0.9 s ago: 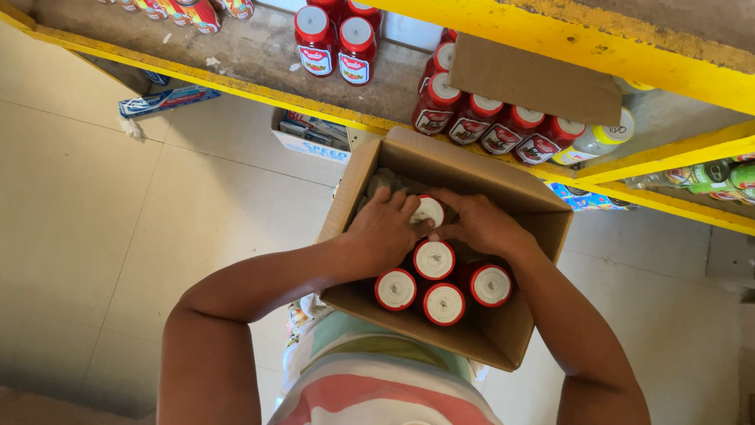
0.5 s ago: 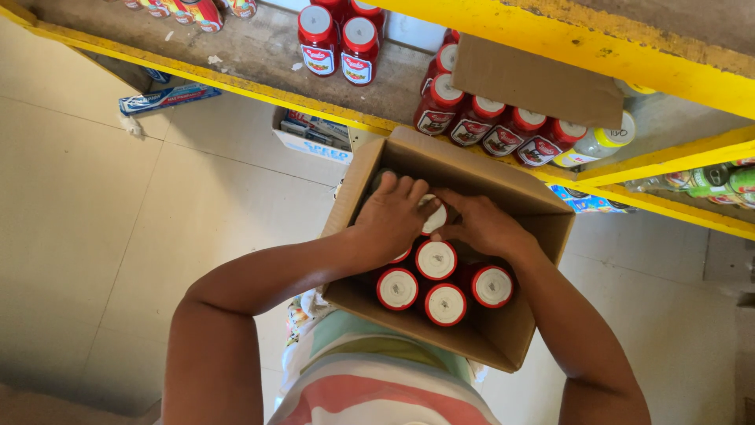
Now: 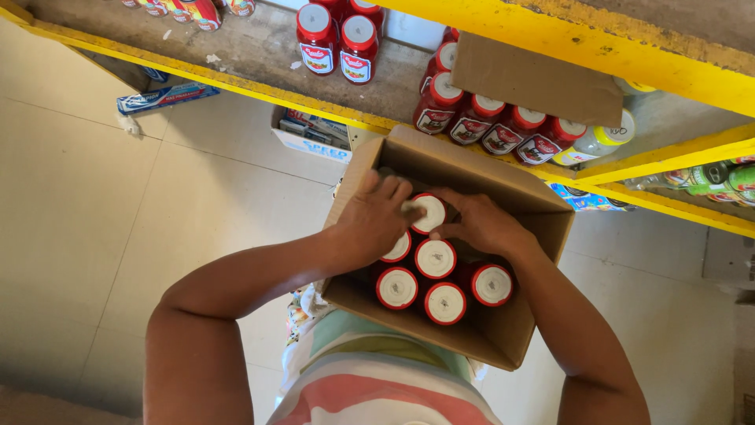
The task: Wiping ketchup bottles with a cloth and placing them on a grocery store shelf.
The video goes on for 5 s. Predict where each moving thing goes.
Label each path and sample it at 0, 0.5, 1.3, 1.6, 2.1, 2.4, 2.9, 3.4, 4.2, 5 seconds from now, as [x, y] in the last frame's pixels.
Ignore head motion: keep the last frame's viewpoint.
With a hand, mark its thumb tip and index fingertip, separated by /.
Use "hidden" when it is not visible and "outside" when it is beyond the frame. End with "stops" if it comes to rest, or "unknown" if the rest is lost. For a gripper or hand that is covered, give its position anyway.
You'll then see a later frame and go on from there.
red ketchup bottle with white lid: [426, 215] [428, 215] [427, 215] [429, 215] [432, 216] [431, 216] [432, 215] [434, 214] [430, 218] [453, 206]
off-white wiping cloth: [386, 178] [389, 179] [390, 179] [393, 182] [387, 185] [405, 184] [386, 185] [388, 186] [388, 178] [375, 162]
left hand: [403, 224]/[416, 209] [412, 228]/[429, 222] [409, 227]/[422, 221] [411, 212]/[424, 203] [433, 221]/[431, 221] [416, 217]/[430, 195] [424, 219]/[436, 197] [424, 232]/[439, 214] [424, 215]/[439, 191] [449, 233]/[465, 170]
right hand: [435, 238]/[429, 195] [438, 238]/[429, 195] [437, 238]/[430, 196] [435, 238]/[431, 197] [441, 239]/[437, 202] [440, 238]/[440, 203] [441, 237]/[437, 204] [444, 237]/[436, 202] [451, 217]/[449, 187] [434, 264]/[461, 180]

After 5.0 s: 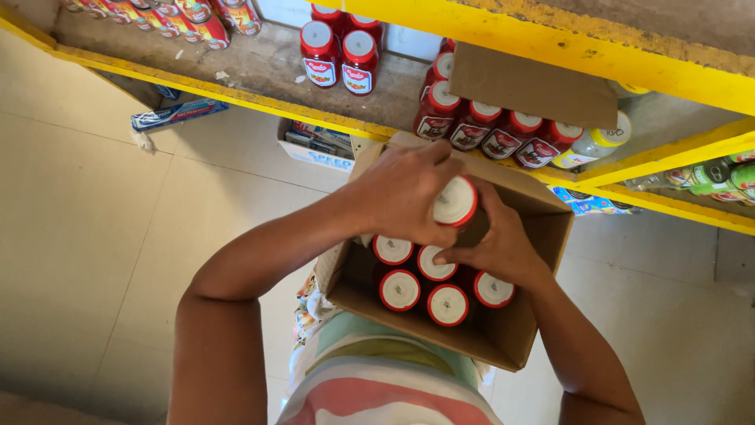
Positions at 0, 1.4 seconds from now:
red ketchup bottle with white lid: [451, 207] [480, 230]
off-white wiping cloth: [373, 165] [427, 186]
left hand: [447, 232]/[460, 171] [472, 217]/[472, 213]
right hand: [434, 264]/[458, 181] [456, 263]/[467, 217]

